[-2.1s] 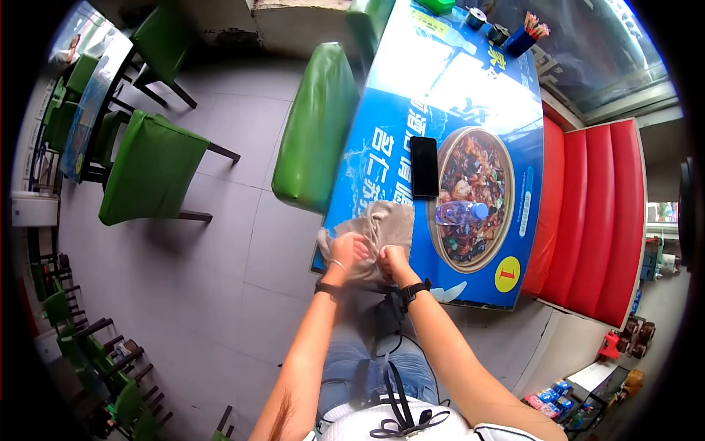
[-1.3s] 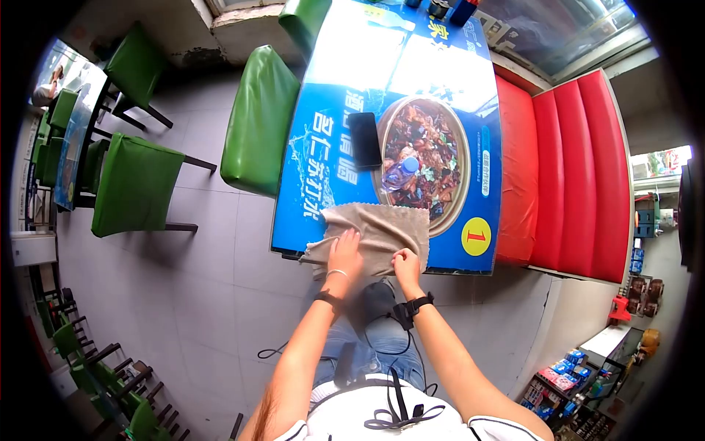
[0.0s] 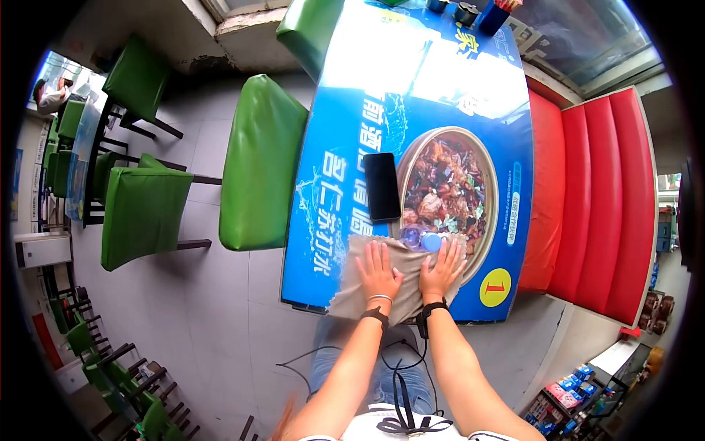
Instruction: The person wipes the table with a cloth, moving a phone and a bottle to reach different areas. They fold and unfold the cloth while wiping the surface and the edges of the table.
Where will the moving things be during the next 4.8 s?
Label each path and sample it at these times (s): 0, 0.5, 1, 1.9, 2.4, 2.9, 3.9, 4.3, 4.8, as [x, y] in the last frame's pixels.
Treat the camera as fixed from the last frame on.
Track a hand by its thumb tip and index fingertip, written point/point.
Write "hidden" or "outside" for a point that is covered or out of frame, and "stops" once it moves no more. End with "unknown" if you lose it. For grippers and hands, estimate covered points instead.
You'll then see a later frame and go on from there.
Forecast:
beige cloth: [399, 276] [410, 267] [418, 259] [436, 286] [464, 288] [475, 251] [481, 208] [480, 200] [482, 202]
clear plastic bottle with blue cap: [420, 239] [424, 224] [425, 218] stops
left hand: [394, 267]/[382, 241] [407, 252]/[396, 225] [407, 251]/[398, 226] [413, 286]/[414, 261] [448, 274]/[456, 250] [465, 233]/[468, 208] [471, 215]/[475, 190] stops
right hand: [428, 255]/[446, 237] [440, 243]/[457, 221] [443, 226]/[456, 201] [460, 278]/[472, 259] [486, 284]/[501, 268] [494, 246]/[509, 232] [496, 184]/[505, 166] [492, 173]/[500, 154] [496, 174]/[496, 160]

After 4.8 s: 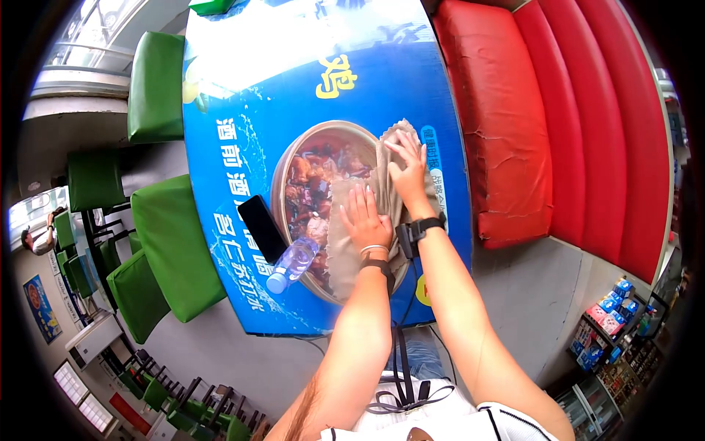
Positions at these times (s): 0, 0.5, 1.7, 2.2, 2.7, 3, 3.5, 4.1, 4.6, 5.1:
beige cloth: [381, 204] [389, 212] [339, 302] [328, 302] [312, 292] [298, 277] [292, 268] [333, 296] [414, 308] [396, 310]
clear plastic bottle with blue cap: [293, 263] [293, 263] [293, 263] [293, 263] [293, 263] [293, 260] [286, 250] stops
left hand: [378, 212]/[367, 186] [376, 211]/[367, 184] [300, 310]/[279, 303] [257, 297]/[275, 297] [244, 284]/[258, 289] [235, 254]/[248, 264] [234, 217]/[244, 229] [272, 285]/[287, 291] [396, 326]/[382, 311] [364, 317]/[353, 304]
right hand: [394, 159]/[387, 140] [423, 210]/[420, 212] [403, 300]/[401, 294] [394, 284]/[390, 279] [379, 239]/[373, 235] [362, 216]/[353, 213] [322, 201]/[320, 205] [368, 285]/[367, 288] [427, 325]/[425, 314] [426, 324]/[428, 312]

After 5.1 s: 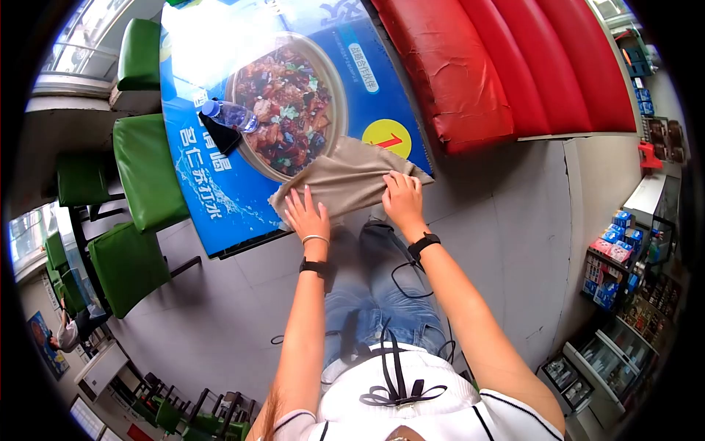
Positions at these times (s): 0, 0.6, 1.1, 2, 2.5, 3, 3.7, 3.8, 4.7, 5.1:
beige cloth: [350, 180] [353, 159] [345, 95] [336, 79] [344, 126] [270, 214] [212, 212] stops
left hand: [320, 201]/[305, 183] [330, 151]/[312, 132] [328, 98]/[307, 80] [328, 91]/[305, 75] [328, 127]/[305, 106] [255, 224]/[231, 220] [193, 219]/[194, 221] [194, 219]/[195, 221] [191, 218]/[202, 220] [191, 215]/[193, 218]
right hand: [388, 191]/[384, 173] [371, 153]/[378, 126] [367, 84]/[374, 60] [356, 59]/[357, 37] [376, 122]/[377, 97] [296, 221]/[284, 199] [227, 202]/[212, 189] [228, 202]/[213, 187] [228, 201]/[212, 187] [222, 201]/[209, 187]

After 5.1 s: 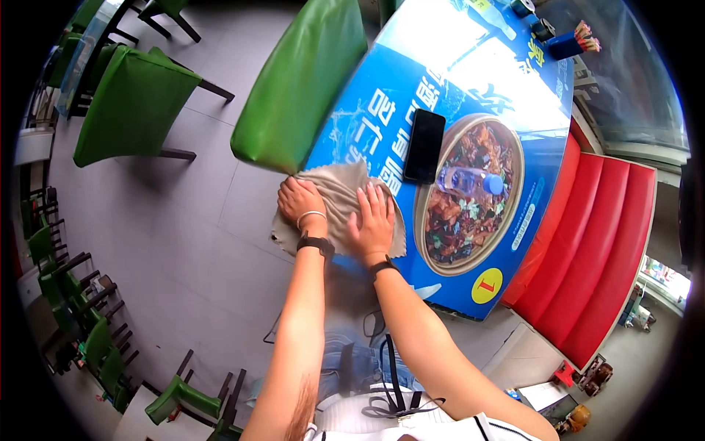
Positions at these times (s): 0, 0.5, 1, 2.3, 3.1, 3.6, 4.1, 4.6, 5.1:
beige cloth: [337, 209] [453, 278] [498, 261] [515, 242] [537, 190] [543, 173] [544, 161] stops
left hand: [298, 177]/[292, 179] [456, 280]/[442, 263] [496, 261]/[492, 250] [512, 249]/[509, 237] [534, 199]/[530, 185] [537, 184]/[534, 169] [537, 170]/[533, 156] unknown
right hand: [357, 211]/[360, 186] [464, 285]/[470, 266] [510, 259]/[519, 242] [526, 225]/[535, 209] [546, 178]/[551, 162] [551, 162]/[556, 147] [550, 151]/[554, 136] stops

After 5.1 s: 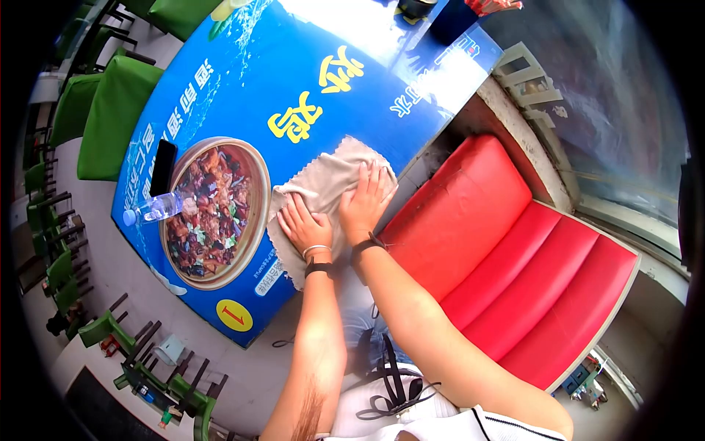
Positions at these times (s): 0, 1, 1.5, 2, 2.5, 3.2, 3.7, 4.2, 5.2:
beige cloth: [328, 201] [355, 149] [360, 143] [363, 135] [371, 117] [332, 187] [308, 211] [292, 142] [366, 141]
left hand: [311, 210]/[293, 189] [343, 151]/[322, 130] [347, 144]/[328, 120] [353, 137]/[335, 112] [360, 110]/[346, 84] [315, 207]/[297, 180] [300, 229]/[274, 211] [288, 156]/[264, 142] [373, 132]/[351, 110]
right hand: [353, 187]/[364, 160] [372, 147]/[383, 119] unknown

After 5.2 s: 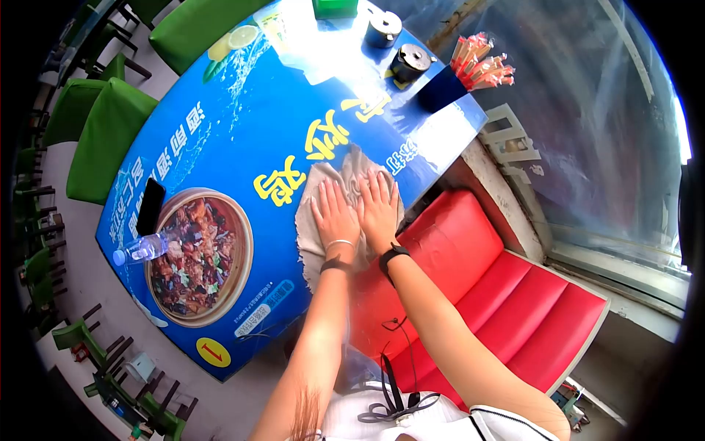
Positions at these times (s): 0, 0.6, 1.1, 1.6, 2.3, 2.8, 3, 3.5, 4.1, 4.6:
beige cloth: [345, 209] [350, 202] [350, 203] [291, 290] [252, 311] [263, 277] [265, 262] [264, 239] [262, 234] [249, 322]
left hand: [352, 201]/[334, 178] [349, 194]/[339, 173] [351, 192]/[337, 170] [293, 298]/[285, 275] [247, 317]/[220, 304] [256, 281]/[235, 260] [260, 265]/[238, 244] [261, 250]/[238, 232] [262, 244]/[235, 229] [238, 323]/[220, 307]
right hand: [362, 196]/[362, 175] [364, 185]/[371, 168] [366, 180]/[369, 167] [300, 288]/[306, 268] [274, 302]/[277, 281] [285, 258]/[293, 235] [287, 236]/[292, 211] [277, 207]/[276, 179] [265, 204]/[262, 181] [274, 326]/[268, 305]

